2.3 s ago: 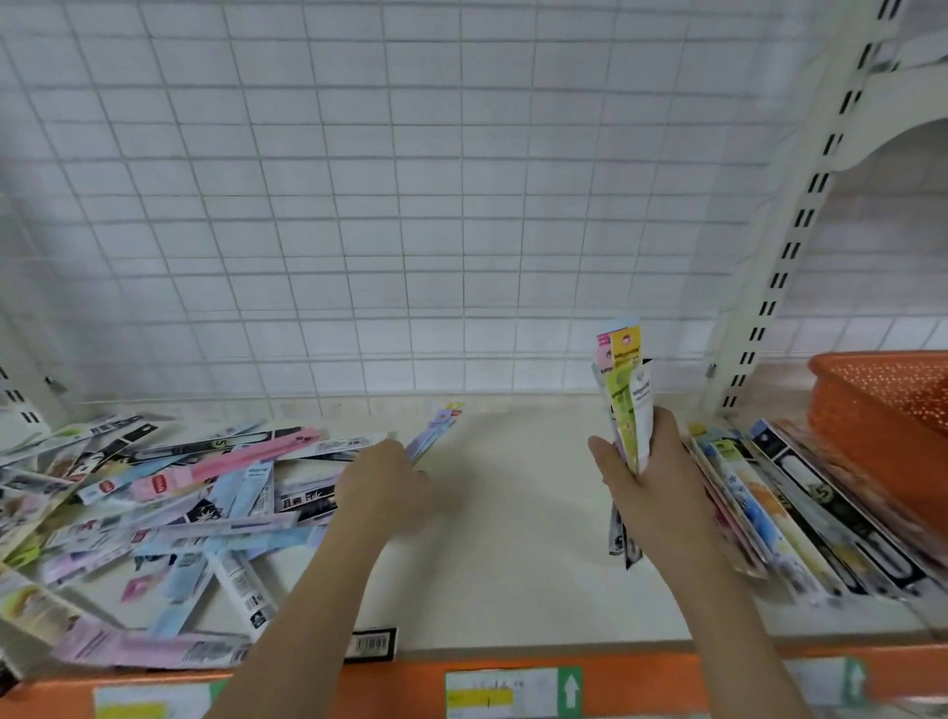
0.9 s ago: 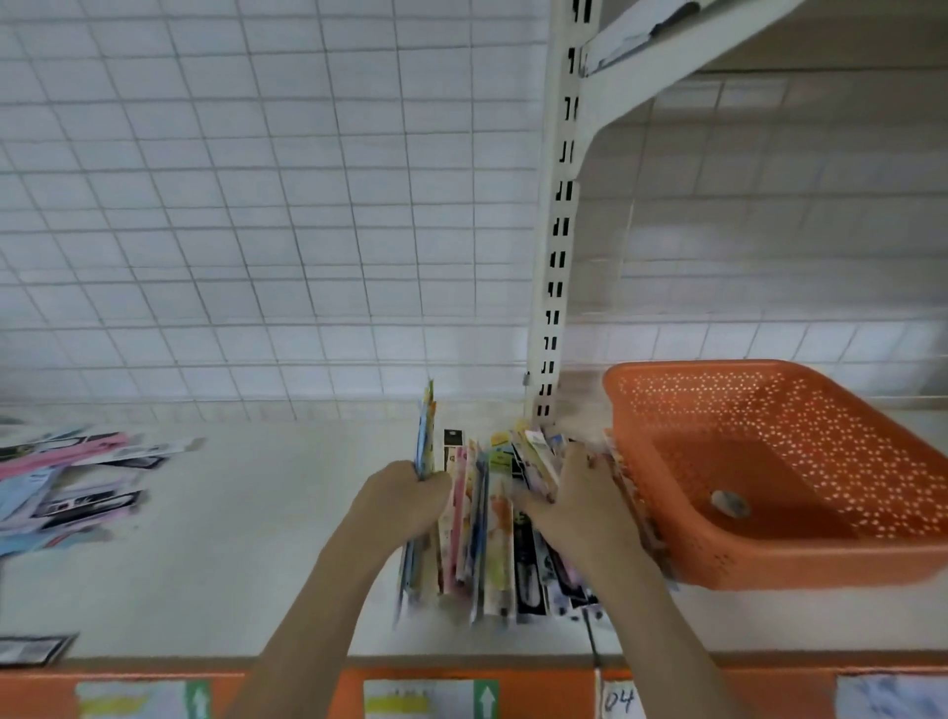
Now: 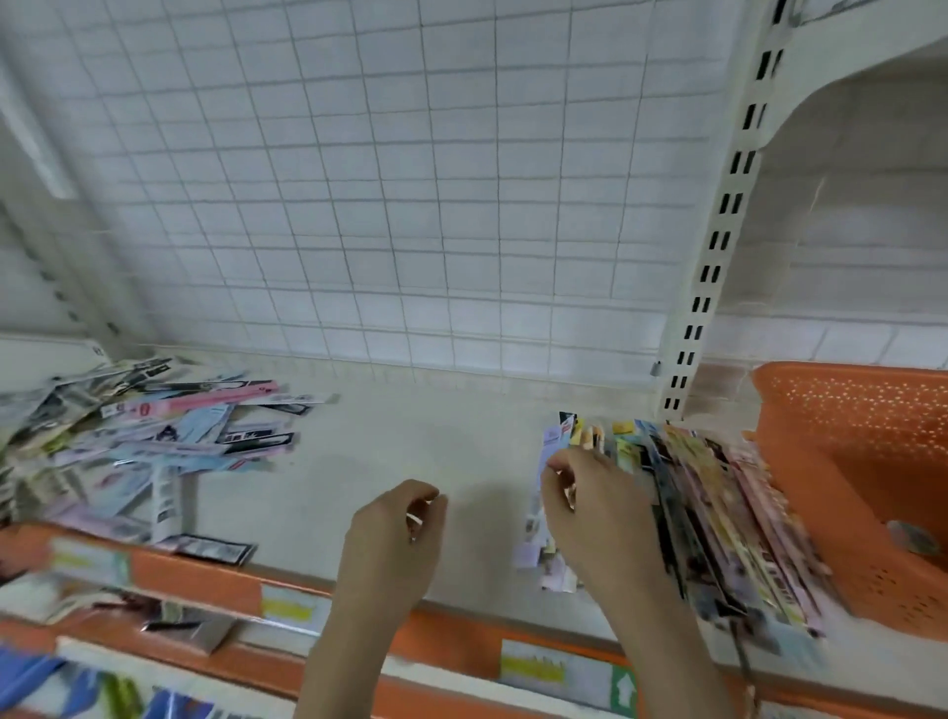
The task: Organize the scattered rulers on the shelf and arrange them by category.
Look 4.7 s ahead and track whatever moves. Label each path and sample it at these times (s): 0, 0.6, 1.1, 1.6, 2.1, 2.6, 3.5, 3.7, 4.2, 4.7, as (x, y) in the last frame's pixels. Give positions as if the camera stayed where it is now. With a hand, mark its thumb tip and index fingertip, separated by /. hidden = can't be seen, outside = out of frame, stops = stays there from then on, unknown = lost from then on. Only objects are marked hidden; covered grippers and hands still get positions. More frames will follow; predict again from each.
bunch of ruler packets with light blue front: (200, 464) (200, 464) (201, 465) (268, 474) (302, 453) (278, 418) (301, 396) (306, 395) (271, 409) (270, 429)
bunch of ruler packets with white front: (178, 449) (178, 449) (178, 449) (184, 450) (215, 454) (138, 376) (256, 399) (247, 377) (154, 356) (139, 396)
left hand: (438, 496)/(445, 498) (22, 481)/(31, 499) (51, 466)/(46, 484) (101, 446)/(111, 453) (160, 435)/(170, 427) (115, 381)/(86, 393) (214, 396)/(209, 395) (199, 374)/(196, 382) (130, 362)/(111, 366) (99, 393)/(90, 411)
right hand: (550, 464)/(544, 469) (235, 478)/(236, 484) (193, 462)/(201, 434) (286, 430)/(283, 423) (272, 418)/(271, 396) (237, 410)/(236, 370) (246, 400)/(254, 381) (262, 400)/(254, 382) (212, 411)/(231, 430) (209, 432)/(225, 436)

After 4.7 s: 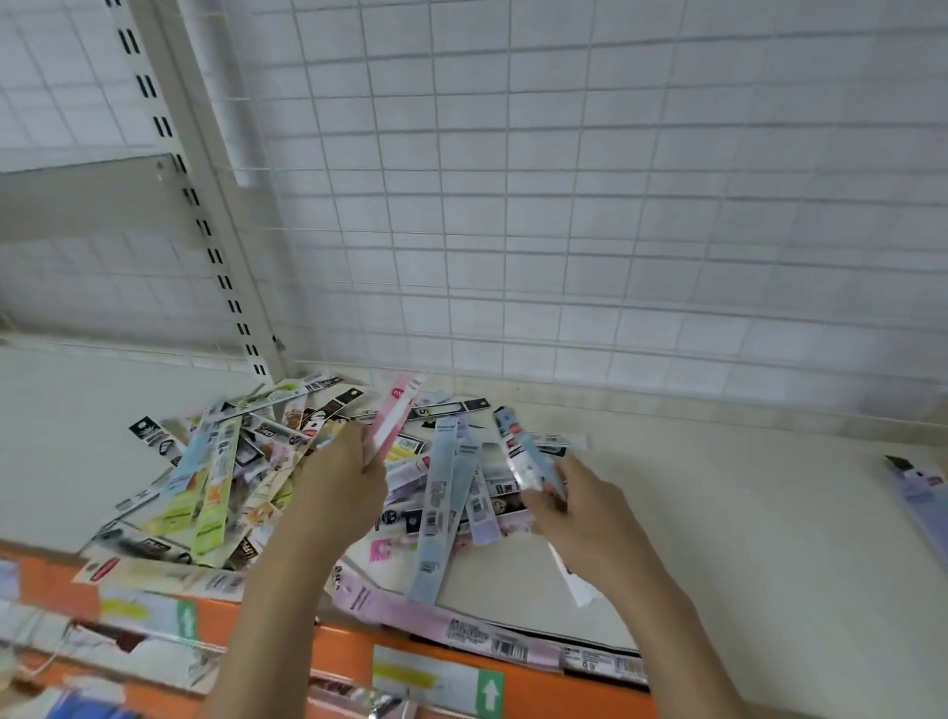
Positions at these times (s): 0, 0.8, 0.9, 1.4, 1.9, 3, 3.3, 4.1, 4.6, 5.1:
bunch of ruler packets with light blue front: (542, 474) (611, 474) (602, 472) (597, 466) (606, 448) (517, 432) (566, 419) (591, 444) (546, 454) (481, 480)
bunch of ruler packets with white front: (382, 433) (431, 470) (438, 483) (437, 404) (474, 444) (367, 382) (405, 409) (423, 444) (394, 402) (343, 422)
left hand: (381, 437)/(376, 460) (452, 531)/(419, 521) (442, 531)/(420, 525) (434, 421)/(429, 433) (484, 465)/(453, 467) (369, 387)/(372, 428) (432, 419)/(403, 451) (403, 458)/(394, 463) (365, 433)/(364, 425) (334, 452)/(326, 449)
right hand: (524, 488)/(539, 492) (587, 481)/(601, 472) (583, 480)/(591, 471) (591, 475)/(596, 486) (608, 467)/(602, 473) (523, 435)/(527, 447) (577, 430)/(587, 447) (591, 467)/(596, 467) (558, 468)/(564, 493) (502, 496)/(496, 481)

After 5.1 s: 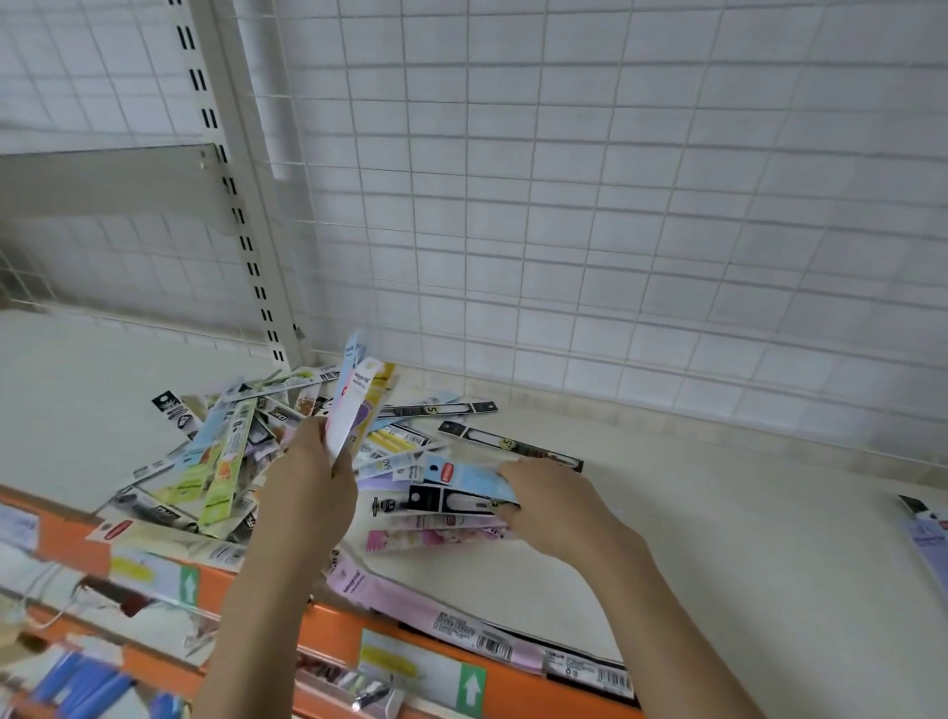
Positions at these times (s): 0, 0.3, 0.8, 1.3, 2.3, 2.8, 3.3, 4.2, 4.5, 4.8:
bunch of ruler packets with light blue front: (481, 480) (516, 424) (501, 432) (558, 409) (557, 411) (555, 436) (527, 463) (496, 540) (575, 509) (583, 530)
bunch of ruler packets with white front: (353, 411) (355, 407) (313, 416) (424, 368) (405, 345) (414, 391) (414, 392) (337, 446) (387, 444) (413, 442)
left hand: (341, 439)/(334, 435) (346, 433)/(331, 412) (342, 443)/(305, 462) (402, 387)/(396, 393) (401, 354)/(378, 363) (386, 408)/(381, 413) (404, 415)/(384, 439) (330, 475)/(356, 481) (391, 465)/(392, 468) (421, 464)/(404, 458)
right hand: (500, 498)/(496, 483) (526, 435)/(536, 421) (494, 445)/(515, 455) (576, 425)/(575, 416) (542, 419)/(555, 428) (553, 451)/(560, 462) (527, 480)/(537, 499) (491, 556)/(508, 563) (570, 530)/(584, 528) (582, 542)/(606, 585)

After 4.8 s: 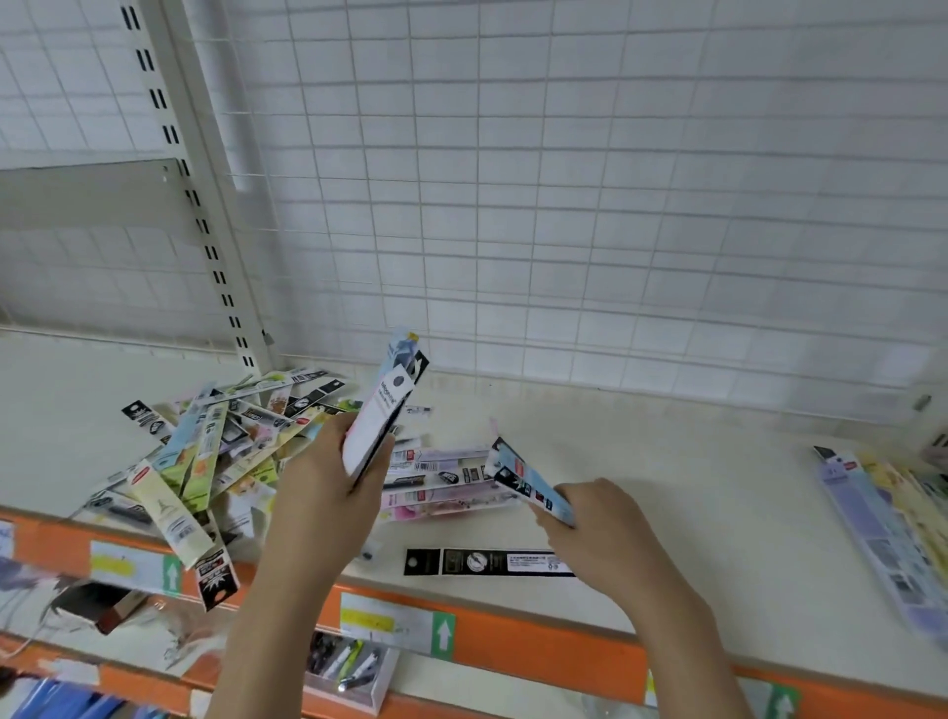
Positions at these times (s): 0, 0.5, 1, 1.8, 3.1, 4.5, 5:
bunch of ruler packets with light blue front: (538, 489) (492, 526) (583, 458) (583, 471) (592, 450) (476, 450) (598, 440)
bunch of ruler packets with white front: (379, 418) (329, 440) (420, 467) (465, 485) (405, 397) (358, 405) (460, 425)
left hand: (387, 436)/(371, 433) (332, 462)/(307, 494) (419, 495)/(401, 472) (478, 505)/(455, 495) (436, 423)/(400, 432) (355, 430)/(342, 443) (457, 458)/(439, 445)
right hand: (537, 500)/(558, 534) (479, 559)/(494, 532) (583, 477)/(592, 470) (585, 485)/(589, 466) (578, 464)/(591, 454) (477, 460)/(482, 460) (578, 462)/(597, 452)

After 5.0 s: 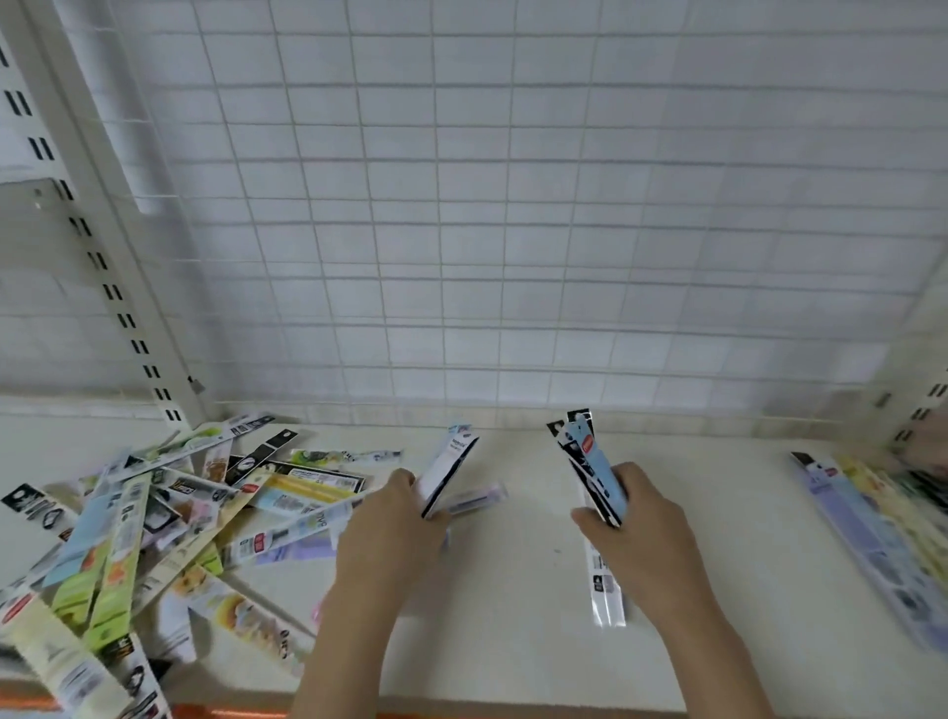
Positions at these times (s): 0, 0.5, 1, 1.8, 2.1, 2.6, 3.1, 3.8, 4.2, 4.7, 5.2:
bunch of ruler packets with light blue front: (597, 482) (603, 487) (564, 501) (326, 509) (282, 505) (407, 476) (753, 467) outside outside outside outside
bunch of ruler packets with white front: (440, 474) (459, 476) (359, 463) outside outside (132, 452) (539, 499) (914, 522) outside (938, 570) (909, 542)
left hand: (440, 514)/(417, 501) (450, 499)/(438, 509) (379, 488)/(359, 487) (41, 516)/(43, 527) (39, 512)/(16, 522) (198, 481)/(189, 488) (536, 497)/(528, 507) (831, 485)/(839, 524) (884, 530)/(899, 554) (881, 502)/(804, 499) (637, 548)/(629, 566)
right hand: (578, 509)/(597, 495) (586, 512)/(606, 524) (554, 511)/(563, 513) (344, 523)/(347, 537) (311, 518)/(312, 505) (423, 482)/(436, 477) (704, 457)/(725, 462) outside outside outside (787, 499)/(766, 509)

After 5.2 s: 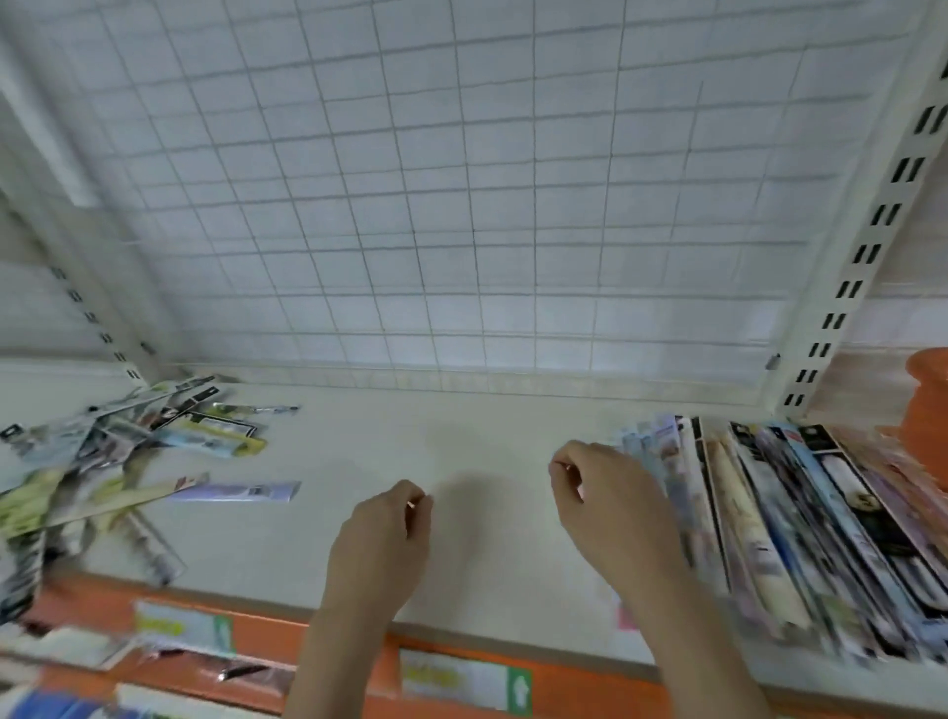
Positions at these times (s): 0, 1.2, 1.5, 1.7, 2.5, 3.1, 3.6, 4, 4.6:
green-tipped ruler packet: (33, 467) (33, 467) (33, 467) (33, 467) (66, 443) (79, 439) (98, 421) (159, 402) (204, 428)
light blue ruler packet: (27, 447) (27, 447) (27, 447) (27, 447) (12, 452) (39, 438) outside (92, 362) (171, 373)
left hand: (424, 491)/(422, 507) (99, 509)/(110, 513) (45, 501)/(53, 512) outside outside (28, 440)/(14, 471) outside (85, 377)/(89, 357) (155, 395)/(158, 385)
right hand: (558, 451)/(548, 461) (235, 522)/(230, 538) (225, 504)/(218, 521) (156, 479)/(145, 499) (72, 450)/(82, 456) (89, 420)/(85, 431) (107, 416)/(99, 404) (166, 420)/(151, 397) (189, 430)/(217, 407)

